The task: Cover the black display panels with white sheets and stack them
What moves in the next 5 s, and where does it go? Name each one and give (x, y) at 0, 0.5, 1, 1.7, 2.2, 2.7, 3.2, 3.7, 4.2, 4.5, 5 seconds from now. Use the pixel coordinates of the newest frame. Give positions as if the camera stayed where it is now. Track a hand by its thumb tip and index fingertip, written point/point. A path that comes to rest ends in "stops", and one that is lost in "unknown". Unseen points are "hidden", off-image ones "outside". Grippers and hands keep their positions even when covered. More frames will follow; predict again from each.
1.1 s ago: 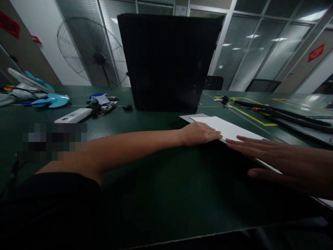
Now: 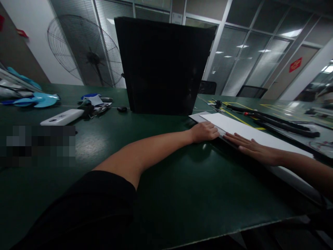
black display panel: (255, 161) (252, 160) (213, 159) (178, 151) (159, 140) (155, 140) (158, 140) stops
opaque white sheet: (252, 137) (248, 130) (249, 128) (248, 135) (248, 135) (248, 135) (248, 135) (250, 132) (241, 135) (196, 143) (155, 138)
left hand: (215, 133)/(213, 135) (211, 142)/(211, 143) (158, 154)/(164, 155) (140, 164)/(152, 148) (143, 163)/(148, 144) (140, 161)/(143, 141) (141, 160)/(143, 140) (134, 161)/(141, 140) (137, 165)/(142, 141) (137, 164)/(144, 137) (112, 157)/(122, 156)
right hand: (237, 148)/(225, 137) (236, 141)/(227, 134) (223, 135)/(219, 129) (190, 133)/(186, 127) (201, 128)/(197, 124) (184, 160)/(173, 145) (187, 151)/(178, 136) (217, 130)/(220, 127) (207, 129)/(212, 127) (182, 158)/(179, 155) (186, 144)/(186, 137)

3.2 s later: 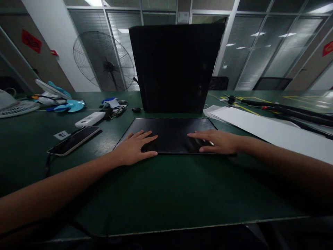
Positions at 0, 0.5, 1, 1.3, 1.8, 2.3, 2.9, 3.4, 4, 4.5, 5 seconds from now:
opaque white sheet: (265, 128) (269, 125) (257, 128) (209, 136) (169, 133) (173, 134) (172, 136) (171, 136) (171, 136) hidden hidden
translucent matte sheet: hidden hidden hidden (267, 128) (267, 128) (267, 128) (267, 128) (264, 126) (245, 133) (179, 144) (170, 137)
left hand: (157, 153)/(158, 135) (152, 153)/(156, 136) (154, 156)/(156, 136) (154, 156)/(159, 132) (133, 149)/(141, 149) (143, 145)/(146, 132) (143, 140)/(138, 134) (141, 139)/(137, 131) (142, 138)/(138, 131) (142, 138)/(137, 130) (141, 136)/(134, 127)
right hand: (200, 144)/(190, 131) (231, 125)/(233, 122) (220, 123)/(224, 122) (196, 151)/(192, 148) (199, 139)/(198, 132) (210, 128)/(214, 123) (208, 130)/(214, 132) (228, 120)/(232, 116) (212, 128)/(211, 127) (201, 136)/(199, 131) (198, 142)/(196, 136)

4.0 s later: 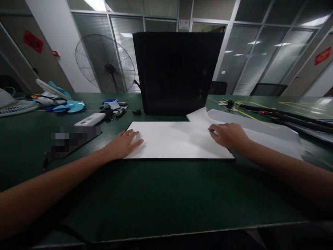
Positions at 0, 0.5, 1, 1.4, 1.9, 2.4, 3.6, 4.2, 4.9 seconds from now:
translucent matte sheet: (245, 138) (179, 148) (170, 140) (171, 140) (171, 140) (171, 140) (171, 140) (171, 140) hidden
glossy translucent sheet: hidden (254, 129) (254, 129) (254, 129) (254, 129) (254, 127) (252, 129) (227, 104) (199, 146)
right hand: (211, 132)/(211, 131) (201, 140)/(199, 134) (198, 146)/(196, 140) (198, 160)/(187, 143) (211, 130)/(208, 123) (223, 127)/(229, 126) (218, 125)/(223, 125) (226, 113)/(225, 106) (205, 133)/(205, 131)

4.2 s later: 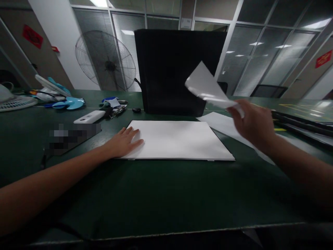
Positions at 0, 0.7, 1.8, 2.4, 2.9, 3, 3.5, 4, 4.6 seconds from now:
glossy translucent sheet: (229, 104) (200, 146) (170, 141) (172, 140) stops
right hand: (228, 113)/(226, 106) (205, 133)/(205, 131) (208, 135)/(203, 132) (208, 132)/(205, 129) unknown

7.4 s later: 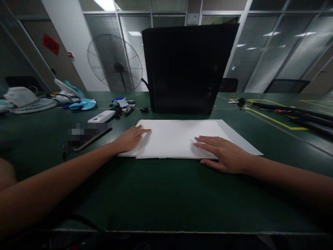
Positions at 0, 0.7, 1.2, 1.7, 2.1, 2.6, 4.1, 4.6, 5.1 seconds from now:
black display panel: hidden hidden hidden hidden (178, 154) (179, 141) hidden (265, 116) (269, 112)
frosted white sheet: (190, 139) (180, 138) (179, 138) (179, 138) (179, 136) (178, 129) hidden hidden hidden
left hand: (143, 135)/(150, 130) (140, 136)/(145, 129) (142, 136)/(144, 129) (145, 137)/(146, 131) (145, 133)/(145, 129) (133, 133)/(144, 126) (145, 136)/(148, 131) stops
right hand: (204, 163)/(192, 145) (205, 163)/(194, 145) (206, 162)/(192, 148) (206, 160)/(195, 147) (210, 160)/(201, 157) (224, 147)/(212, 148) unknown

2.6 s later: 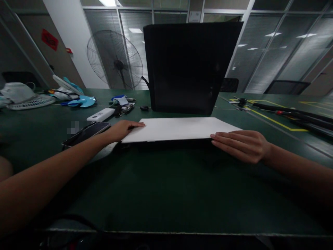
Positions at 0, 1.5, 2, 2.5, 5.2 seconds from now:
black display panel: (180, 140) hidden (267, 117) (271, 113) (183, 149)
left hand: (133, 131)/(144, 125) (145, 135)/(149, 129) stops

